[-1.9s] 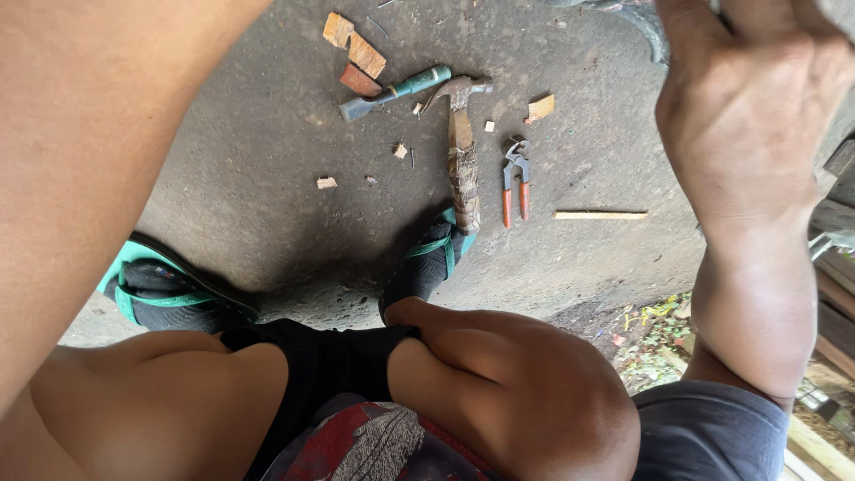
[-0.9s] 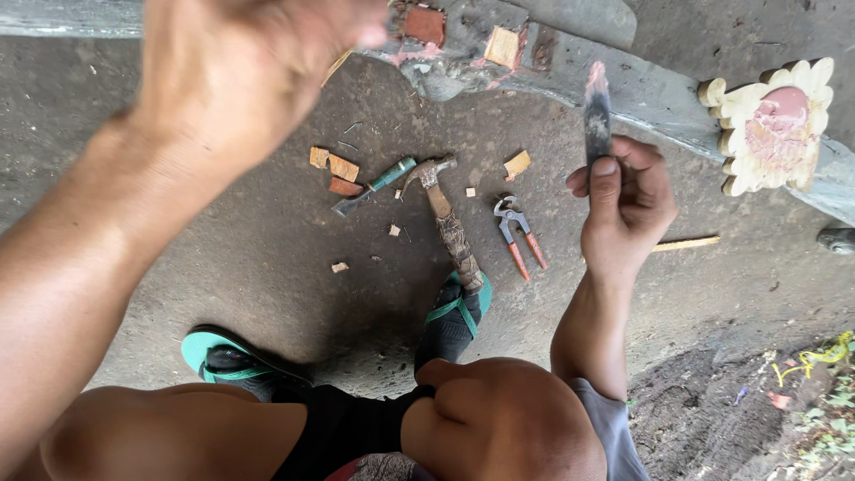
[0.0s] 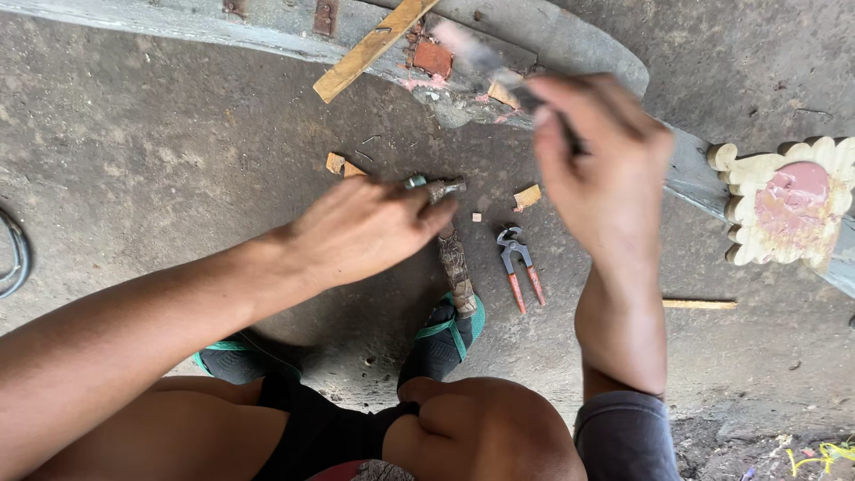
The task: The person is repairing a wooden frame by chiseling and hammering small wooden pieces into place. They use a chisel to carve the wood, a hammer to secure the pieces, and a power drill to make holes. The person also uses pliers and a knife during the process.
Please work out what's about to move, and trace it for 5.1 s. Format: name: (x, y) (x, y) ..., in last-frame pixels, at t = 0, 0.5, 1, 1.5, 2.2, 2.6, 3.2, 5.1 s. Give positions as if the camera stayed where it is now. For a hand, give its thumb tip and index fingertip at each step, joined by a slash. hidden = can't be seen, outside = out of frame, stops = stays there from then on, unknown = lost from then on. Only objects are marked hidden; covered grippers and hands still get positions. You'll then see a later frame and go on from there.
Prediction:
knife with black handle: (514, 87) (616, 196) (586, 210) (539, 147) (527, 144) (525, 148) (517, 141) (568, 169)
left hand: (419, 197)/(440, 187) (395, 94)/(419, 54) (403, 77)/(411, 65) (354, 113)/(332, 118) (377, 156)/(361, 157) (377, 161)/(360, 159) (379, 171)/(363, 153) (355, 153)/(365, 130)
right hand: (554, 105)/(547, 85) (624, 224)/(629, 213) (585, 231)/(591, 225) (547, 177)/(548, 156) (536, 170)/(532, 150) (538, 171)/(530, 150) (543, 169)/(527, 151) (579, 198)/(568, 173)

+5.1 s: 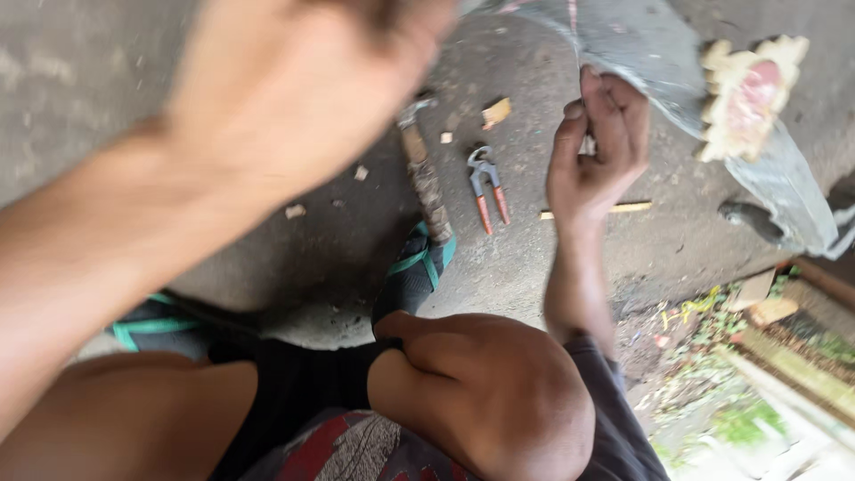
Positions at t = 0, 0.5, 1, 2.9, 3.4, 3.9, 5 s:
knife with black handle: (580, 67) (578, 70) (612, 77) (535, 39) (478, 79) (461, 57) (331, 41)
right hand: (586, 101)/(584, 71) (549, 121)/(573, 89) (579, 115)/(615, 80) (543, 79)/(544, 47) (475, 141)/(488, 101) (437, 117)/(456, 79) (368, 18)/(410, 12)

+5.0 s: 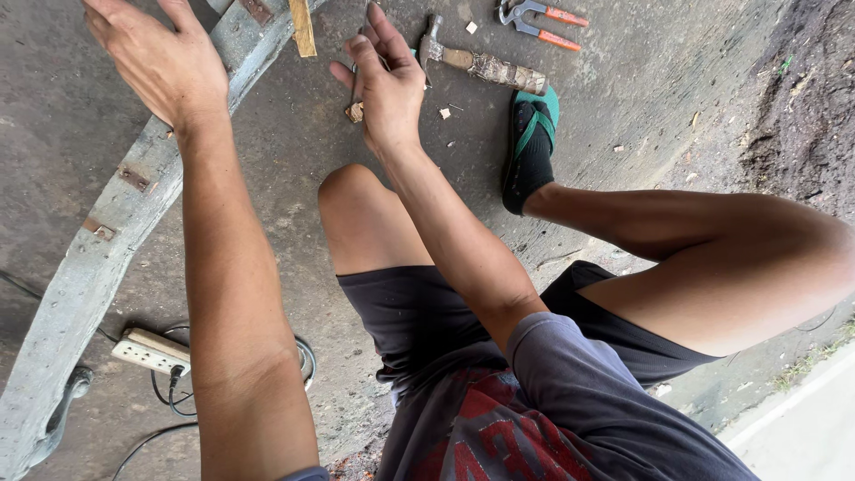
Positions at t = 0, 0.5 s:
knife with black handle: (357, 73) (336, 66)

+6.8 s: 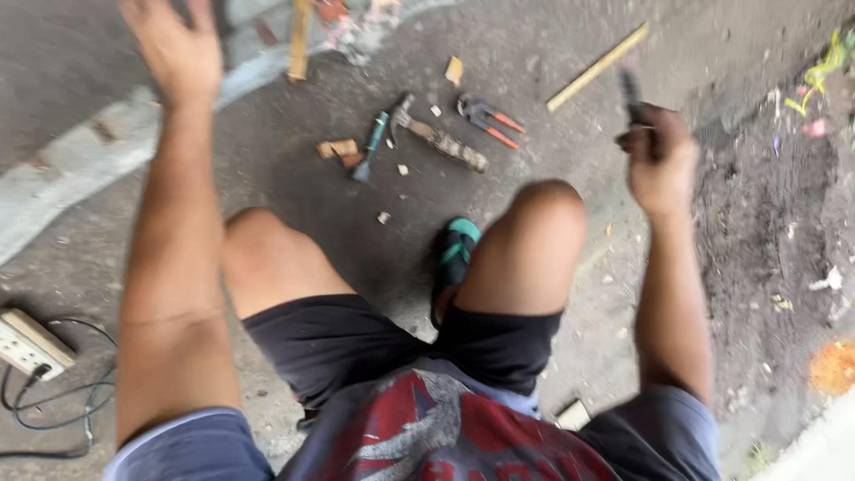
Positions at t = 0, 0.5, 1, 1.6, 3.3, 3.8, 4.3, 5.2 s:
knife with black handle: (633, 104) (574, 47) outside outside outside outside outside hidden
long wide yellowish wooden strip: (301, 35) (301, 35) (301, 35) (301, 35) outside (356, 5) outside outside
right hand: (643, 130)/(637, 114) (561, 66)/(569, 58) outside outside outside outside outside outside

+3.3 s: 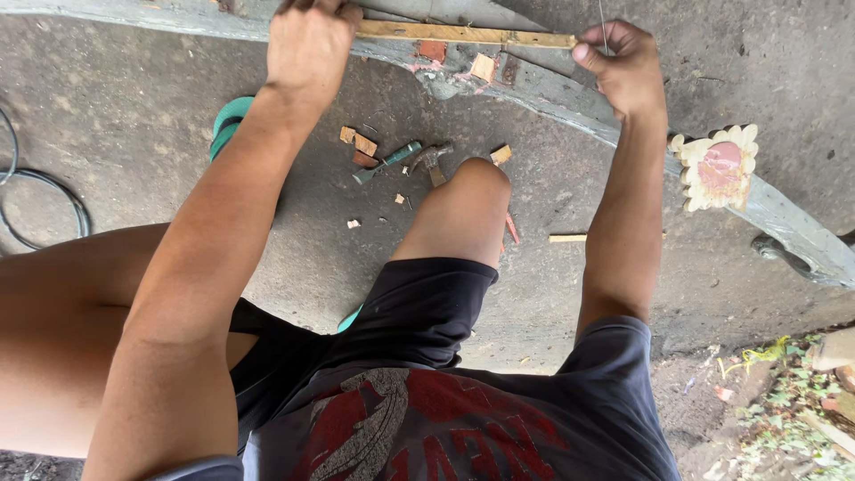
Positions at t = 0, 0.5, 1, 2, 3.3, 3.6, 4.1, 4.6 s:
knife with black handle: (604, 33) (571, 69) (640, 97) hidden (690, 243) (783, 229) (770, 203) hidden
long wide yellowish wooden strip: (448, 33) (450, 45) (459, 46) (554, 75) (554, 75) (554, 75) (554, 75) hidden
right hand: (572, 45)/(584, 38) (557, 97)/(570, 86) (623, 116)/(649, 102) (729, 262)/(732, 256) (667, 251)/(666, 256) (787, 242)/(785, 246) (766, 233)/(797, 212) (516, 241)/(521, 232)

